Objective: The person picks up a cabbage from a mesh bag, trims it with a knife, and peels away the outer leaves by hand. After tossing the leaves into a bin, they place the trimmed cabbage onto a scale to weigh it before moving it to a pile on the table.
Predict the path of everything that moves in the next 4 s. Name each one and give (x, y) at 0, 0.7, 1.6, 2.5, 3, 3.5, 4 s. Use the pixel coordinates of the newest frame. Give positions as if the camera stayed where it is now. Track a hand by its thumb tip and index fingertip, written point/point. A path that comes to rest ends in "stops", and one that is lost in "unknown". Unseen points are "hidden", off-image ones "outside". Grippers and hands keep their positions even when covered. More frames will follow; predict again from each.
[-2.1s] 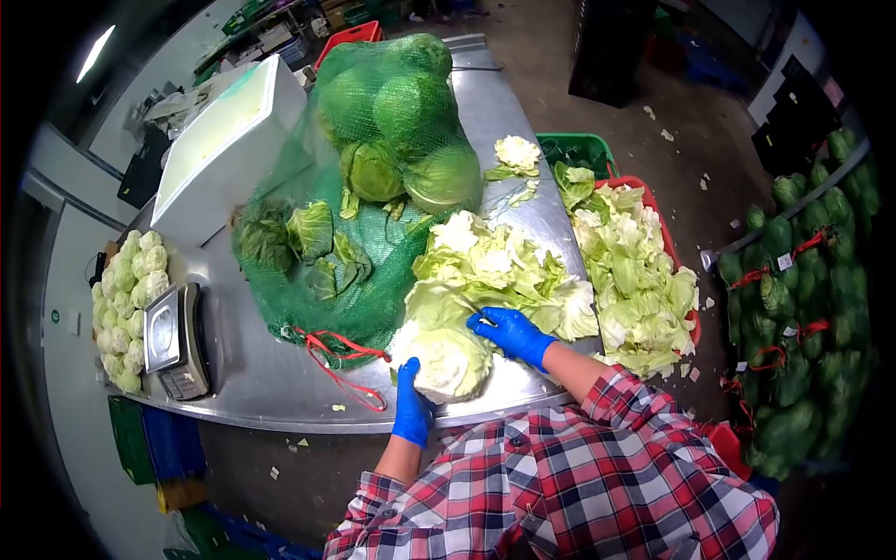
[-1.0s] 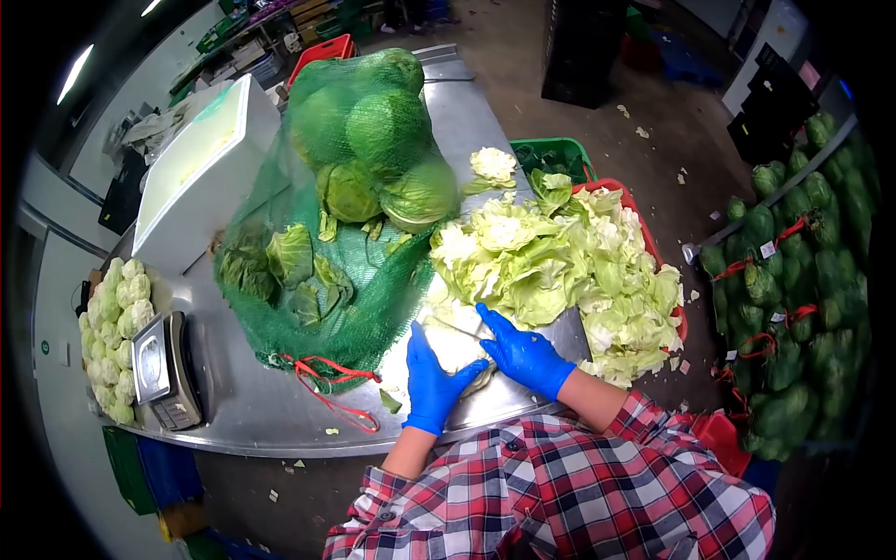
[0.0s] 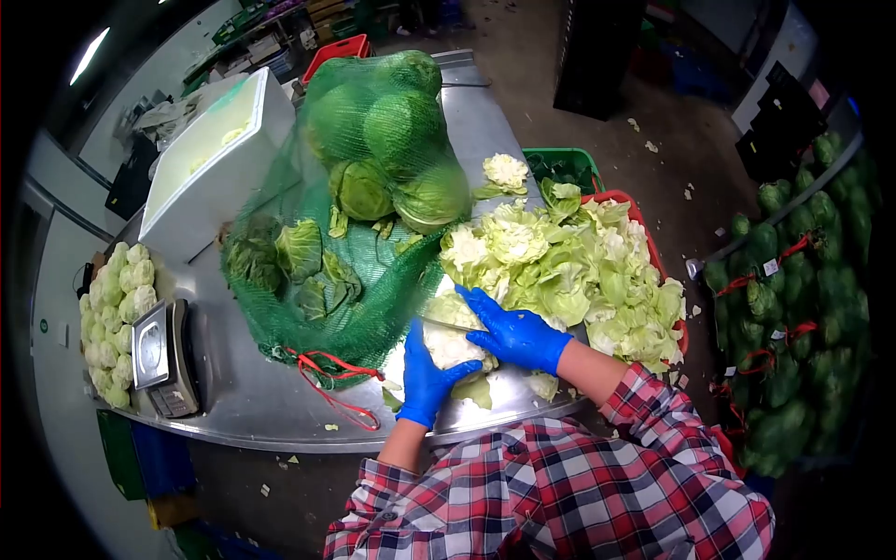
pale green cabbage: (454, 340) (460, 365) (419, 376) (436, 390) (430, 376) (442, 382) (420, 389)
curved-blade knife: (456, 328) (470, 281) (522, 263) (454, 307) (476, 364) (495, 348) (529, 302)
heap of loose cabbage leaves: (518, 260) (520, 266) (567, 238) (612, 259) stops
left hand: (472, 366)/(416, 320) (471, 402)/(419, 350) (419, 389)/(380, 355) (385, 379)/(413, 353) (393, 378)/(398, 352) (455, 412)/(407, 354) (361, 386)/(393, 357)
right hand: (471, 338)/(465, 289) (466, 297)/(471, 275) (510, 286)/(527, 236) (452, 347)/(447, 342) (462, 379)/(459, 367) (466, 375)/(468, 342) (518, 335)/(509, 315)

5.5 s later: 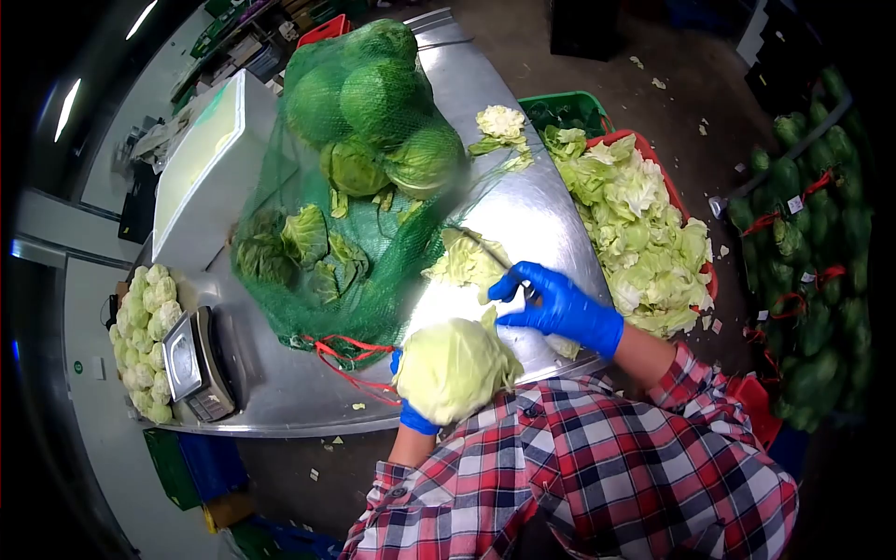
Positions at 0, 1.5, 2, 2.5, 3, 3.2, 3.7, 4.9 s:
pale green cabbage: (451, 370) (423, 381) (453, 326) (459, 294) (476, 298) (454, 325) (437, 345) (451, 345)
curved-blade knife: (504, 265) (537, 273) (483, 300) (472, 285) (507, 230) (503, 236) (477, 302) (517, 264)
broad pale cabbage leaf: hidden (497, 412) (515, 364) stops
left hand: (407, 354)/(443, 330) (457, 367)/(446, 333) (443, 340)/(434, 324) (485, 320)/(415, 279) (503, 328)/(436, 279) (468, 361)/(408, 305) (443, 365)/(399, 326) (422, 342)/(426, 319)
right hand: (496, 323)/(494, 296) (526, 331)/(508, 324) (487, 330)/(475, 289) (493, 302)/(491, 262) (513, 251)/(508, 246) (514, 253)/(507, 250) (472, 324)/(472, 291) (523, 291)/(517, 269)

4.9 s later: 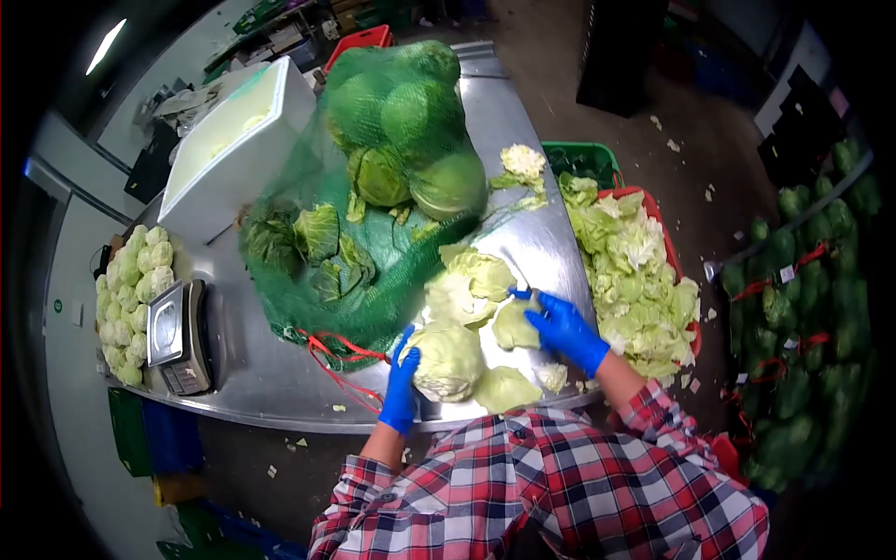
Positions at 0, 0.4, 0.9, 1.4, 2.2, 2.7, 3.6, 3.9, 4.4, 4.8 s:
pale green cabbage: (445, 361) (466, 349) (451, 332) (445, 343) (460, 352) (435, 343) (434, 370) (406, 332) (382, 383) (312, 415)
curved-blade knife: (521, 294) (498, 302) (463, 323) (536, 267) (505, 288) (504, 281) (502, 263) (474, 292) (441, 304) (354, 407)
cupped pale cabbage leaf: (515, 323) (543, 328) stops
left hand: (419, 353)/(425, 333) (444, 374)/(422, 352) (467, 351)/(416, 310) (459, 372)/(409, 321) (475, 393)/(427, 329) (404, 353)/(411, 327) (429, 410)/(386, 325) (359, 357)/(384, 314) (398, 393)/(400, 358) (301, 429)/(317, 395)
right hand: (524, 320)/(520, 299) (493, 335)/(486, 310) (483, 341)/(484, 299) (533, 286)/(537, 264) (491, 311)/(504, 293) (489, 336)/(508, 270) (494, 304)/(491, 271) (463, 331)/(452, 310) (431, 355)/(423, 329) (345, 423)/(330, 406)

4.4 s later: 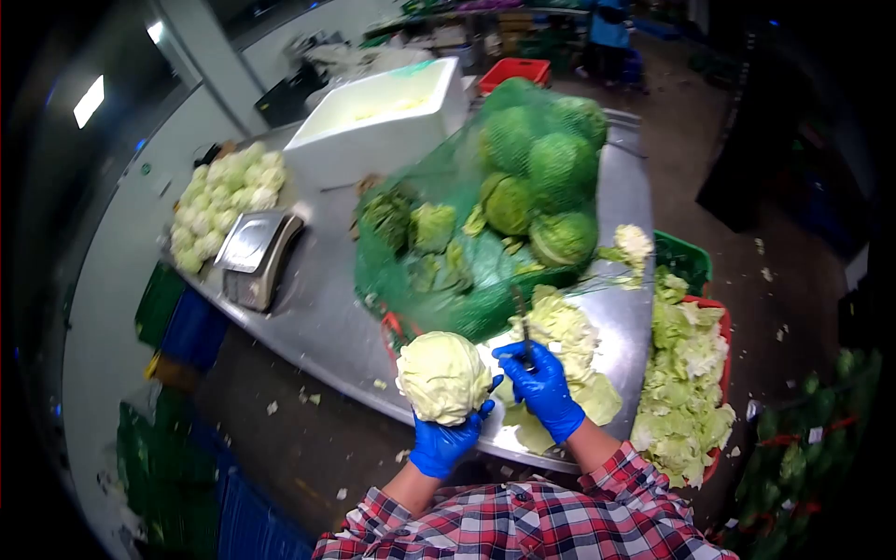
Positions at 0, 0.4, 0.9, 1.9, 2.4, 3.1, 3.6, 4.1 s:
pale green cabbage: (442, 377) (362, 375) (244, 349) (210, 273) (223, 247) (229, 238) (229, 238) (224, 228)
curved-blade knife: (525, 333) (410, 384) (257, 354) (223, 265) (250, 225) (287, 285) (262, 270) (233, 225)
left hand: (453, 390)/(467, 364) (346, 382)/(377, 361) (239, 360)/(249, 337) (204, 278)/(217, 264) (214, 249)/(229, 241) (208, 239)/(209, 231) (200, 251)/(202, 244) (226, 230)/(232, 223)
right hand: (498, 371)/(500, 347) (394, 394)/(390, 374) (253, 365)/(241, 343) (216, 281)/(214, 272) (239, 240)/(247, 233) (283, 285)/(291, 281) (261, 252)/(274, 248) (226, 233)/(236, 225)

